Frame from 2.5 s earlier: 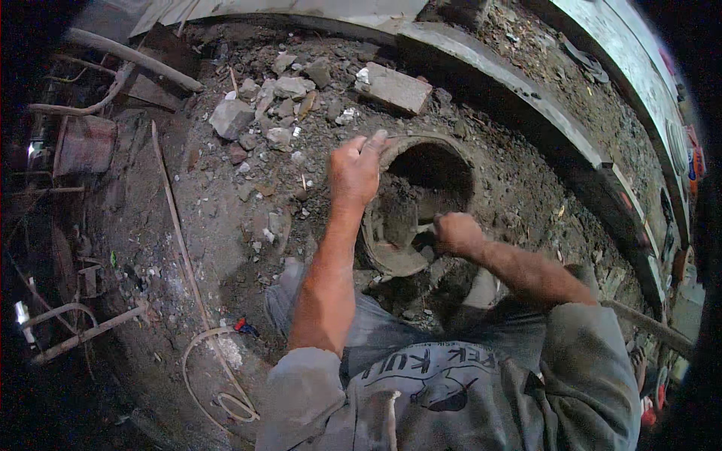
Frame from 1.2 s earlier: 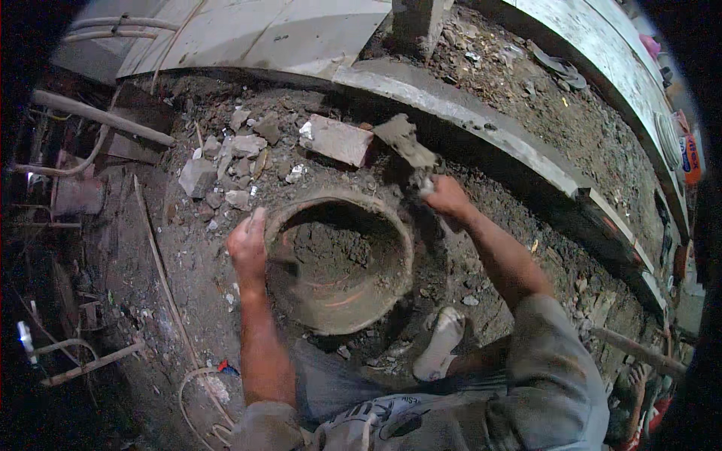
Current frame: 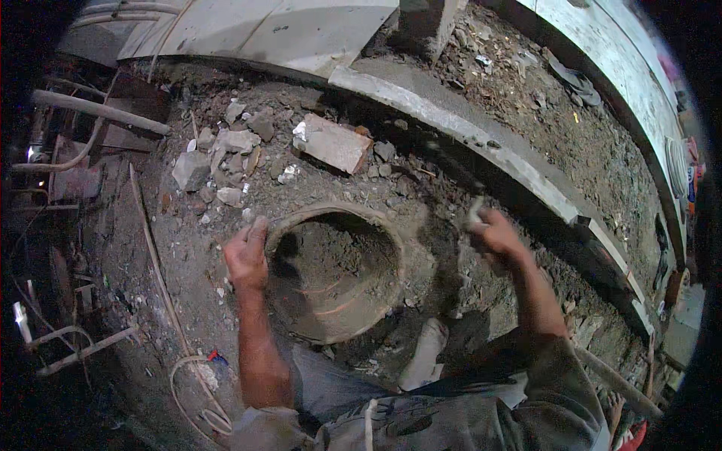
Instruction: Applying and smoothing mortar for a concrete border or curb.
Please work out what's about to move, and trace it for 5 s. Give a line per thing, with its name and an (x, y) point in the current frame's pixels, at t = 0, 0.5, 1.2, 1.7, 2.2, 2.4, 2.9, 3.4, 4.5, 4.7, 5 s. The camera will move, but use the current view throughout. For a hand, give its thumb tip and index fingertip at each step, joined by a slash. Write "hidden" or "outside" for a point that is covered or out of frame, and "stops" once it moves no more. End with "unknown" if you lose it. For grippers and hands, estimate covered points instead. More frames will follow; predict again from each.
round mortar bucket: (333, 272) (345, 270) (340, 272) (337, 269) (348, 264) (343, 265) (334, 266) (327, 267) (350, 259) (355, 260) (344, 260)
metal trowel with wooden handle: (460, 189) (412, 141) (421, 158) (432, 156) (447, 166) (491, 177) (393, 139) (483, 177) (521, 214) (505, 212) (491, 193)
left hand: (263, 219)/(267, 231) (270, 216)/(265, 240) (266, 216)/(259, 241) (262, 213)/(256, 235) (273, 205)/(267, 226) (269, 203)/(261, 228) (251, 216)/(249, 239) (247, 215)/(244, 237) (285, 192)/(274, 214) (288, 191)/(277, 214) (277, 197)/(265, 218)
right hand: (468, 221)/(471, 222) (421, 177)/(428, 174) (428, 197)/(436, 195) (442, 187)/(448, 189) (463, 204)/(467, 201) (503, 212)/(505, 214) (402, 176)/(414, 177) (487, 210)/(486, 209) (521, 247)/(526, 246) (508, 247)/(514, 247) (503, 229)/(505, 228)

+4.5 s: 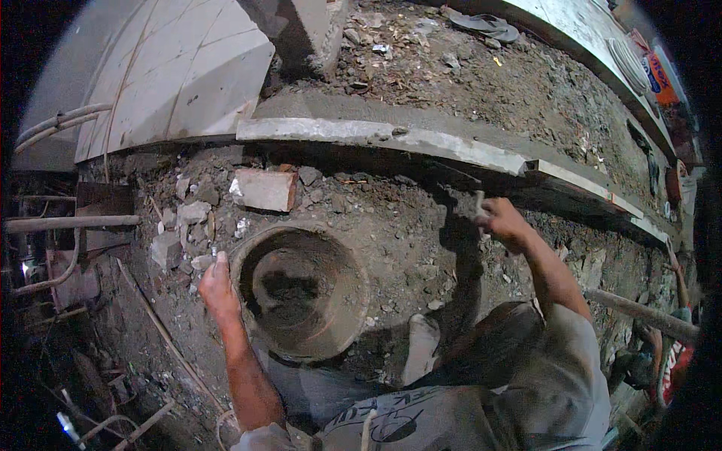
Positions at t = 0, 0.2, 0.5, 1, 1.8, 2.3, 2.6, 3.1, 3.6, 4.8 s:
round mortar bucket: (300, 291) (306, 290) (299, 293) (295, 298) (294, 296) (298, 293) (294, 296) (286, 302) (281, 302) (277, 296)
metal trowel with wooden handle: (463, 186) (444, 192) (425, 178) (379, 183) (499, 199) (436, 165) (364, 136) (287, 157) (353, 306) (396, 172)
left hand: (225, 254)/(226, 274) (226, 253)/(228, 273) (222, 260)/(221, 279) (214, 271)/(220, 287) (216, 262)/(219, 277) (214, 266)/(222, 278) (212, 267)/(220, 278) (209, 272)/(221, 282) (206, 273)/(214, 278) (202, 281)/(196, 265)
right hand: (474, 219)/(480, 215) (459, 224)/(468, 221) (448, 209)/(454, 206) (399, 215)/(411, 204) (505, 235)/(514, 225) (402, 192)/(405, 188) (338, 158)/(341, 167) (295, 167)/(299, 179) (409, 335)/(403, 323) (426, 214)/(426, 197)

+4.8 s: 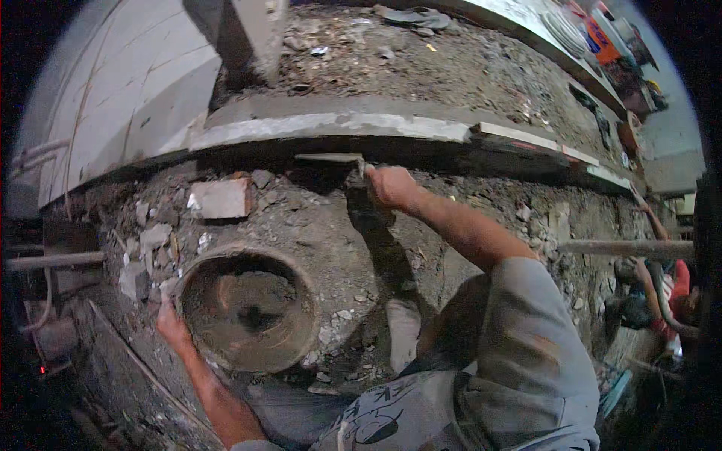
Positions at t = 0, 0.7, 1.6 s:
metal trowel with wooden handle: (341, 161) (350, 167) (413, 170)
right hand: (377, 197)/(375, 180) (385, 205)/(388, 190) (441, 205)/(445, 190)

